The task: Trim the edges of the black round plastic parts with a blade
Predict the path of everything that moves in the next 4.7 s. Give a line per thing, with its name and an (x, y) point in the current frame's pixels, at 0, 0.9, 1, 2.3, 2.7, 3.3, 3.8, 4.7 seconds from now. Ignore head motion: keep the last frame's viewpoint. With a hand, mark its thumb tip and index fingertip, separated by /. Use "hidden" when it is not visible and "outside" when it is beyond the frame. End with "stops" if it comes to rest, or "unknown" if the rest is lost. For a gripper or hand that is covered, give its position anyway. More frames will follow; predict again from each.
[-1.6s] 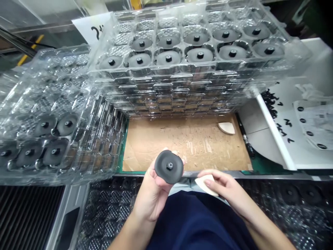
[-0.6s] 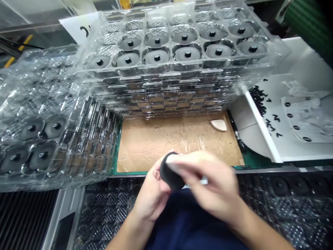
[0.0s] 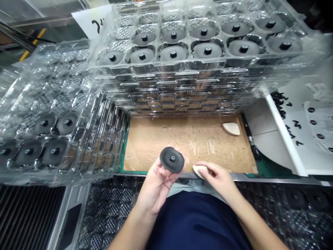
black round plastic part: (172, 160) (177, 173) (178, 171) (185, 185) (181, 196) (179, 176) (176, 172) (186, 205)
white wedge-shaped pad: (199, 171) (190, 184) (186, 160) hidden hidden hidden (192, 159) hidden
left hand: (166, 167)/(171, 149) (178, 178)/(175, 156) (177, 175)/(176, 156) (184, 187)/(186, 174) (180, 191)/(182, 171) (171, 177)/(170, 154) (166, 179)/(174, 154) (185, 198)/(188, 171)
right hand: (200, 168)/(196, 167) (189, 180)/(177, 181) (194, 170)/(179, 169) (187, 177)/(169, 179) (183, 184)/(164, 189) (186, 159)/(172, 164) (194, 158)/(187, 153) (189, 201)/(173, 203)

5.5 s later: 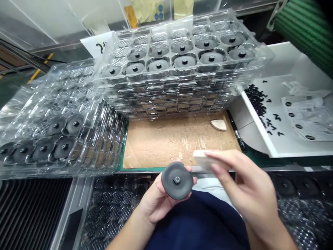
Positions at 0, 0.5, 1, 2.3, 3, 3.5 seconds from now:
black round plastic part: (177, 181) (172, 178) hidden (132, 165) (175, 169) hidden
white wedge-shaped pad: (204, 160) (176, 163) (131, 162) (140, 159) (206, 150) (182, 147)
right hand: (205, 169)/(196, 159) (179, 167)/(161, 171) (147, 157)/(135, 162) (144, 162)/(137, 159) (205, 158)/(196, 151) (196, 147)/(181, 154)

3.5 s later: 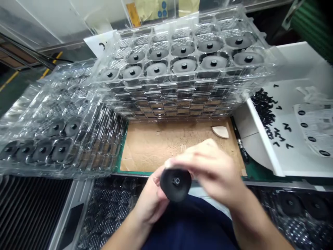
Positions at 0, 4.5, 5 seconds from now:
white wedge-shaped pad: (173, 165) (180, 158) (180, 158)

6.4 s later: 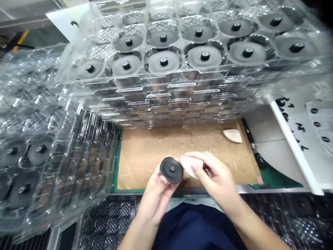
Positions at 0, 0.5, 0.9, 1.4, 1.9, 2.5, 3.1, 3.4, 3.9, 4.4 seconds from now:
black round plastic part: (171, 170) (173, 195) (179, 214) outside (181, 225) (169, 197) (176, 218) (188, 223) (191, 221) (197, 217)
white wedge-shaped pad: (191, 165) (173, 215) outside (208, 241) (199, 226) (195, 180) (176, 207) (181, 210) outside outside
left hand: (168, 177)/(169, 159) (183, 203)/(178, 174) (186, 234)/(179, 188) outside/(200, 216) unknown
right hand: (187, 170)/(181, 164) (175, 202)/(162, 200) (180, 237)/(163, 242) outside (211, 243)/(186, 237) (196, 182)/(191, 172) (189, 245)/(168, 227) outside/(172, 231) outside/(205, 241) (230, 248)/(214, 242)

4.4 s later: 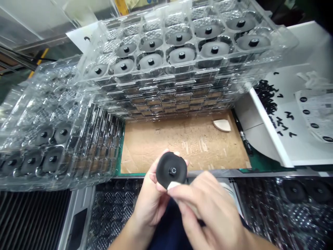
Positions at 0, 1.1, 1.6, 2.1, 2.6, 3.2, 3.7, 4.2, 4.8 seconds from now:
black round plastic part: (172, 172) (167, 156) (168, 170) (170, 170) (167, 164) (160, 170) (138, 185) (113, 203) (121, 183)
white wedge-shaped pad: (175, 188) (193, 171) (166, 171) (186, 171) (199, 168) (152, 184) (149, 180) (163, 164) (169, 157)
left hand: (177, 177)/(168, 152) (159, 157)/(166, 147) (170, 174)/(171, 156) (173, 178)/(171, 153) (164, 171)/(168, 151) (163, 177)/(168, 160) (126, 203)/(145, 168) (98, 212)/(128, 178) (106, 187)/(127, 168)
right hand: (189, 185)/(177, 179) (194, 167)/(190, 164) (171, 181)/(156, 177) (195, 182)/(185, 168) (201, 169)/(193, 164) (155, 184)/(145, 179) (153, 183)/(144, 178) (107, 185)/(102, 186) (167, 162)/(168, 152)

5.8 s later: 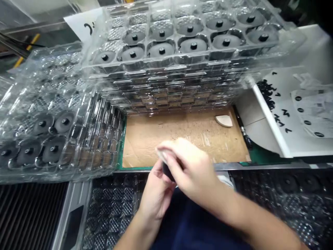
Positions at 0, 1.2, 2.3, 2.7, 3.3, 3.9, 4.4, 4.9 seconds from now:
black round plastic part: (169, 170) (169, 178) (141, 182) (154, 169) (186, 160) (207, 165) (174, 182) (153, 202)
white wedge-shaped pad: (163, 155) (171, 144) (138, 166) (121, 191) (210, 152) (228, 176) (202, 161) (140, 192)
left hand: (172, 170)/(171, 155) (166, 177)/(175, 164) (137, 178)/(149, 168) (153, 177)/(157, 167) (186, 164)/(180, 145) (211, 175)/(198, 146) (158, 186)/(178, 160) (150, 191)/(167, 172)
right hand: (170, 161)/(158, 157) (176, 149)/(165, 141) (140, 166)/(130, 168) (136, 183)/(124, 187) (208, 153)/(201, 143) (231, 176)/(216, 172) (201, 158)/(193, 154) (163, 199)/(140, 197)

